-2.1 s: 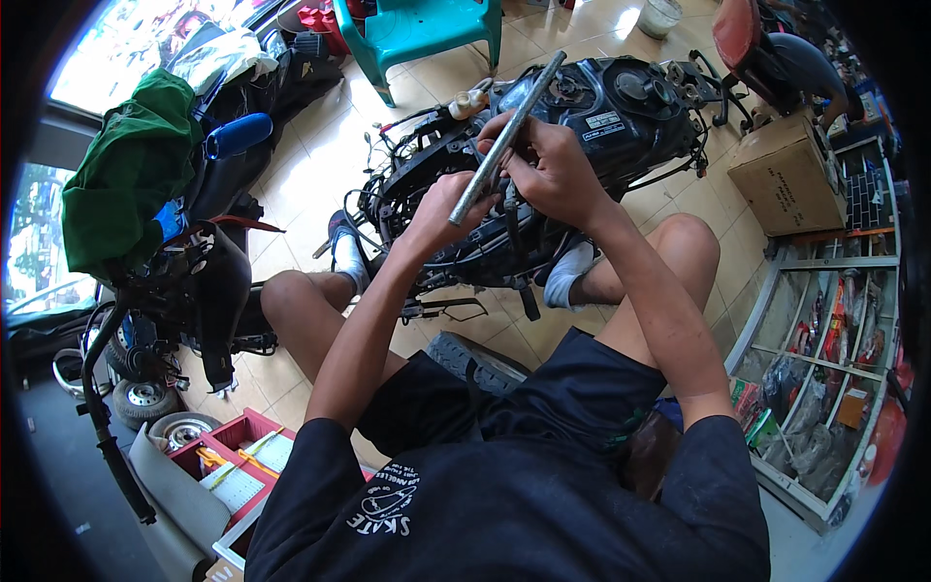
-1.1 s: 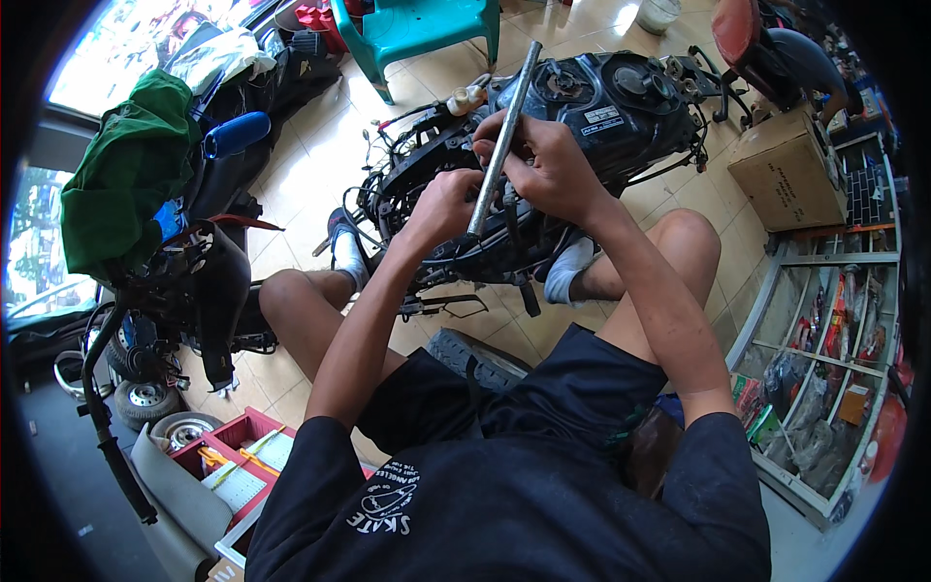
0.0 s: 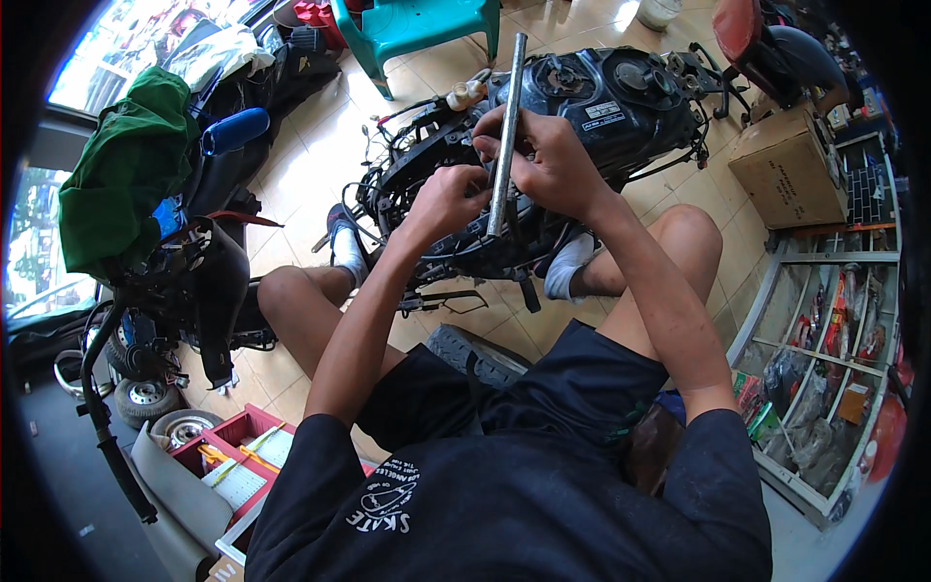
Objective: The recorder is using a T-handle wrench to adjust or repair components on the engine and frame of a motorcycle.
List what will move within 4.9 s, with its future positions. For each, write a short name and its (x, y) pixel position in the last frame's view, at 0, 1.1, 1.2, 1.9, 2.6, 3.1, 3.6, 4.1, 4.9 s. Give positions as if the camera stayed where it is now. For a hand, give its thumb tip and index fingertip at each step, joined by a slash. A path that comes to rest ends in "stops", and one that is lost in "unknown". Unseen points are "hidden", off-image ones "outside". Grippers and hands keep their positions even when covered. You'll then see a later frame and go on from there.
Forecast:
metal T-handle wrench: (509, 129) (495, 130) (493, 126) (507, 127) (510, 127) (512, 127) (510, 125) (502, 136) (484, 120)
right hand: (497, 143)/(483, 127) (514, 153)/(487, 141) (513, 153)/(487, 141) (499, 141)/(489, 132) (488, 144)/(486, 136) (496, 147)/(487, 135) (501, 146)/(483, 131) (476, 146)/(479, 135) (487, 167)/(497, 153)

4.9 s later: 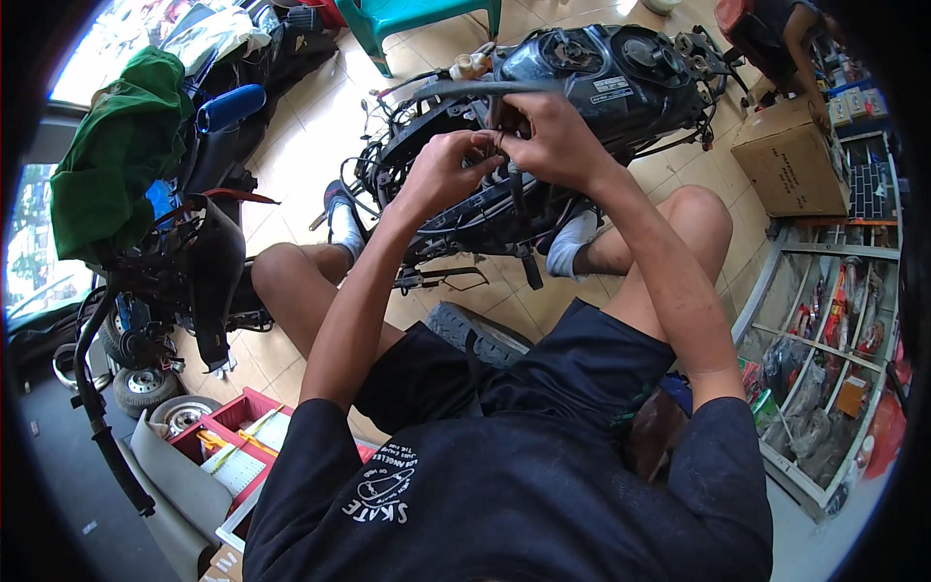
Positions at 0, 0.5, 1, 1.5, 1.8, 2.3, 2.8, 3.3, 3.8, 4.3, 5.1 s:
metal T-handle wrench: (489, 90) (516, 105) (472, 102) (521, 92) (520, 114) (515, 82) (530, 85) (512, 86) (513, 82) (491, 108) (508, 102)
right hand: (492, 137)/(502, 124) (485, 144)/(491, 131) (485, 150)/(478, 138) (486, 135)/(500, 132) (482, 140)/(516, 133) (503, 141)/(490, 128) (485, 130)/(515, 128) (483, 133)/(494, 127) stops

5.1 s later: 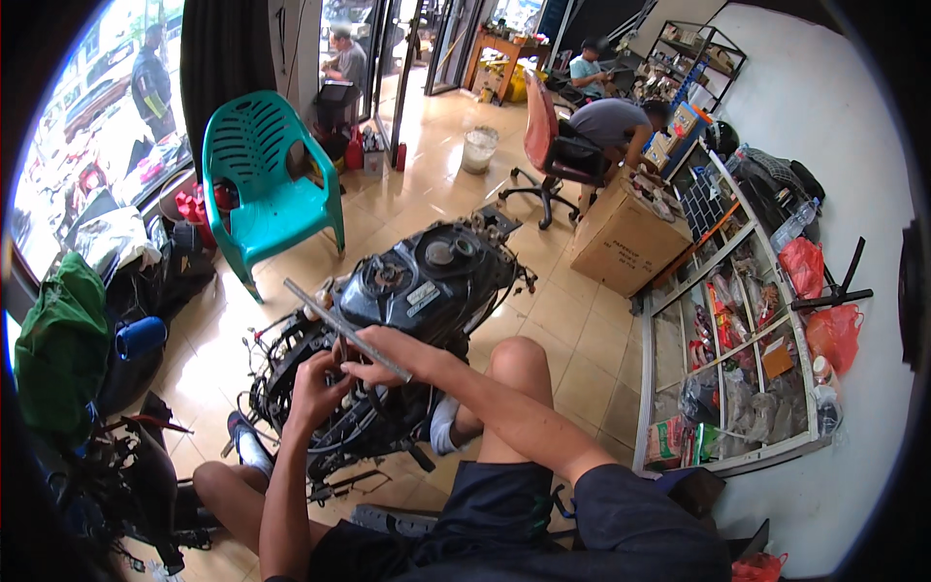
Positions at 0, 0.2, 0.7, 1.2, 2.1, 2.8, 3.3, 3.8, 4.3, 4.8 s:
metal T-handle wrench: (346, 332) (334, 343) (313, 356) (317, 347) (298, 390) (301, 394) (321, 347) (348, 327) (384, 304) (387, 277)
left hand: (350, 379)/(344, 369) (351, 383)/(343, 376) (344, 388)/(336, 376) (347, 383)/(341, 369) (347, 388)/(344, 377) (340, 405)/(337, 389) (345, 379)/(344, 383) (362, 400)/(350, 388) (381, 405)/(367, 396) (372, 387)/(375, 390)
right hand: (345, 371)/(341, 360) (342, 375)/(333, 363) (328, 380)/(323, 365) (319, 378)/(320, 363) (329, 398)/(315, 384) (330, 405)/(314, 398) (329, 368)/(328, 355) (337, 365)/(344, 359) (364, 291)/(377, 317) (371, 294)/(369, 302)

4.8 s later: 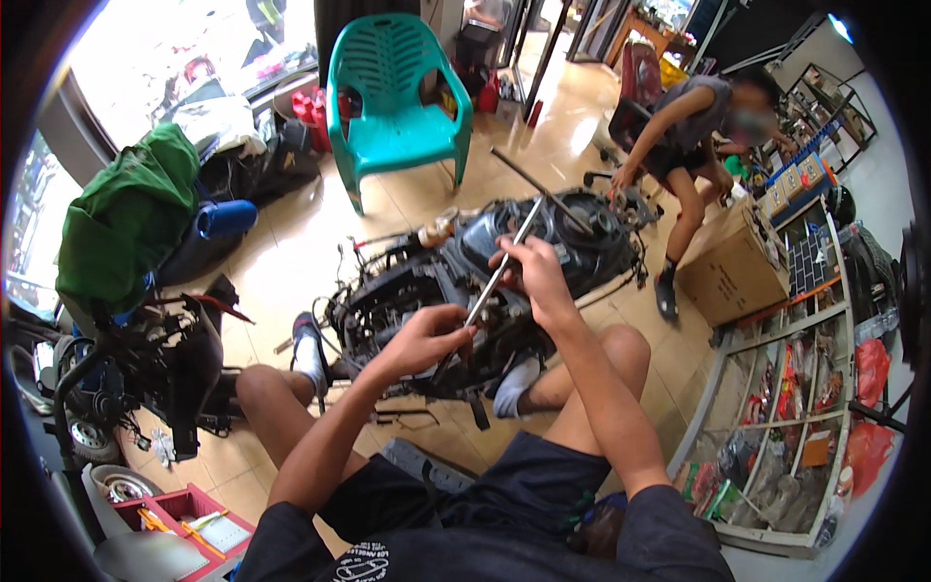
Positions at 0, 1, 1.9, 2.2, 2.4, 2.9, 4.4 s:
metal T-handle wrench: (527, 226) (507, 208) (407, 289) (407, 289) (406, 293) (398, 307) (402, 320)
left hand: (475, 332)/(475, 336) (461, 305)/(468, 316) (428, 294)/(437, 282) (430, 292)/(438, 280) (430, 295)/(440, 283) (426, 299)/(437, 297) (431, 300)/(443, 291)
right hand: (505, 238)/(499, 245) (463, 267)/(468, 251) (429, 321)/(417, 300) (428, 322)/(415, 299) (426, 326)/(409, 293) (437, 301)/(402, 296) (431, 294)/(423, 310)

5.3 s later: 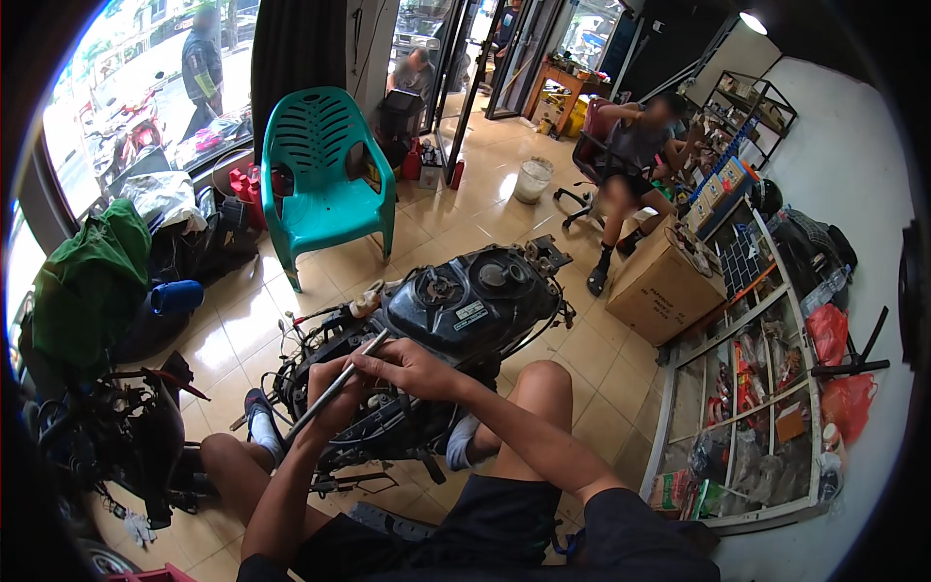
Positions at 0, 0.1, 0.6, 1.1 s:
left hand: (362, 364)/(372, 346) (363, 364)/(374, 346) (361, 366)/(366, 373) (358, 363)/(363, 355)
right hand: (359, 364)/(349, 374) (360, 363)/(352, 371) (359, 363)/(352, 372) (358, 375)/(346, 354)

